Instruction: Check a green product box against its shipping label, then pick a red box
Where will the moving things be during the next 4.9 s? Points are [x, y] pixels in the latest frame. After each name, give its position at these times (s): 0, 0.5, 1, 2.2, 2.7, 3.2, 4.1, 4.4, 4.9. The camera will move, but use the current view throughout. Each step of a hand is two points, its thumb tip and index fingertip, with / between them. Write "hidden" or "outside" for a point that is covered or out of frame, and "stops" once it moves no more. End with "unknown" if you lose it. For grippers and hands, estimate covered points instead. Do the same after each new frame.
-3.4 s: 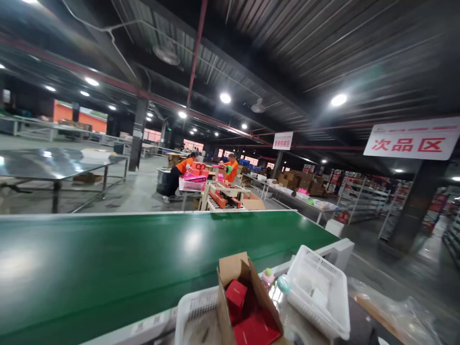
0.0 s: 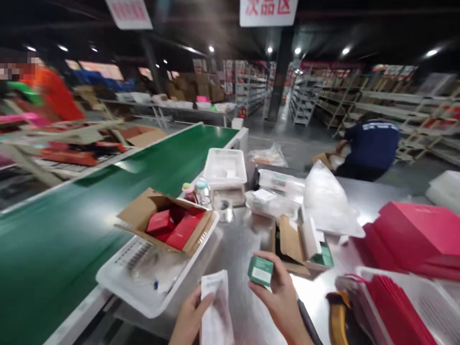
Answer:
white shipping label strip: hidden [219, 314] [219, 285] [232, 306] [244, 291] [248, 286] [229, 299] [228, 299] [225, 301]
green product box with barcode: [261, 270] [274, 276] [250, 304] [254, 303] [259, 285] [261, 244] [255, 300] [252, 303] [248, 306]
right hand: [249, 283]/[255, 258] [255, 291]/[261, 263] [240, 329]/[243, 297] [258, 294]/[253, 288] [263, 283]/[263, 268] [262, 231]/[264, 231] [245, 328]/[247, 295] [243, 327]/[244, 296] [241, 331]/[240, 299]

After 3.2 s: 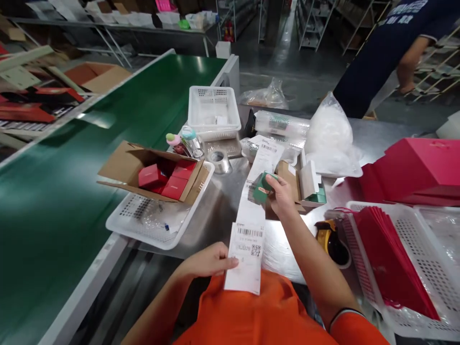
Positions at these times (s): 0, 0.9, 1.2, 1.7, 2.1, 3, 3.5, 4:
white shipping label strip: [250, 225] [233, 232] [232, 233] [228, 235] [229, 234] [222, 224] [226, 223] [226, 226]
green product box with barcode: [262, 188] [257, 242] [255, 244] [253, 247] [252, 246] [266, 229] [261, 228] [260, 231]
left hand: [241, 261]/[226, 278] [232, 235]/[235, 222] [229, 228]/[235, 222] [225, 229]/[234, 224] [226, 229]/[233, 225] [217, 222]/[216, 222] [220, 220]/[221, 219] [222, 223]/[219, 220]
right hand: [263, 175]/[265, 176] [249, 256]/[249, 232] [247, 256]/[247, 233] [245, 259]/[243, 236] [244, 259]/[242, 237] [260, 233]/[262, 221] [256, 236]/[257, 221] [254, 238]/[255, 222]

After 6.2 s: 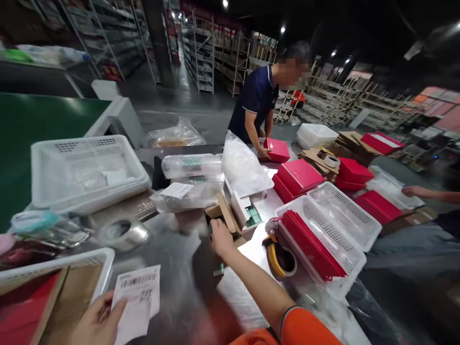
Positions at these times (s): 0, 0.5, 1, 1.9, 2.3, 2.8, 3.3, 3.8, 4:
white shipping label strip: [137, 302] [123, 304] stops
slim green product box: hidden [213, 280] [203, 326] [202, 332] [202, 334] [204, 329] [241, 262] [217, 265] [216, 262]
left hand: [129, 288]/[123, 290] [201, 303]/[199, 277] [208, 329]/[203, 307] outside/[210, 314] outside/[210, 316] outside/[212, 313] outside/[187, 324] outside/[179, 335] outside/[179, 327]

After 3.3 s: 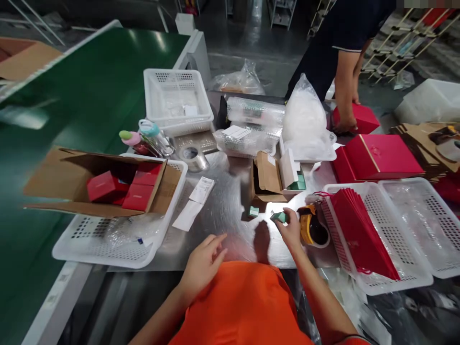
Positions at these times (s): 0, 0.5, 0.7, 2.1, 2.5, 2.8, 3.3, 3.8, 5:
slim green product box: [279, 218] [256, 211] [255, 209] [269, 211] stops
red product box: [104, 186] [104, 186] [104, 186] [60, 162] [189, 238] [223, 252] [229, 252] [224, 237] [212, 231]
left hand: [224, 247]/[229, 236] [217, 250]/[222, 239] [217, 248]/[223, 235] [77, 176]/[41, 146] [165, 214]/[190, 212] [212, 224]/[229, 233] [214, 234]/[223, 237] [206, 241]/[220, 218] [197, 236]/[209, 218]
right hand: [276, 219]/[282, 210] [258, 216]/[257, 205] [255, 214]/[255, 203] [265, 213]/[266, 206] [226, 271]/[229, 204] [232, 308]/[240, 216] [239, 286]/[240, 224] [235, 272]/[240, 209] [203, 248]/[225, 211]

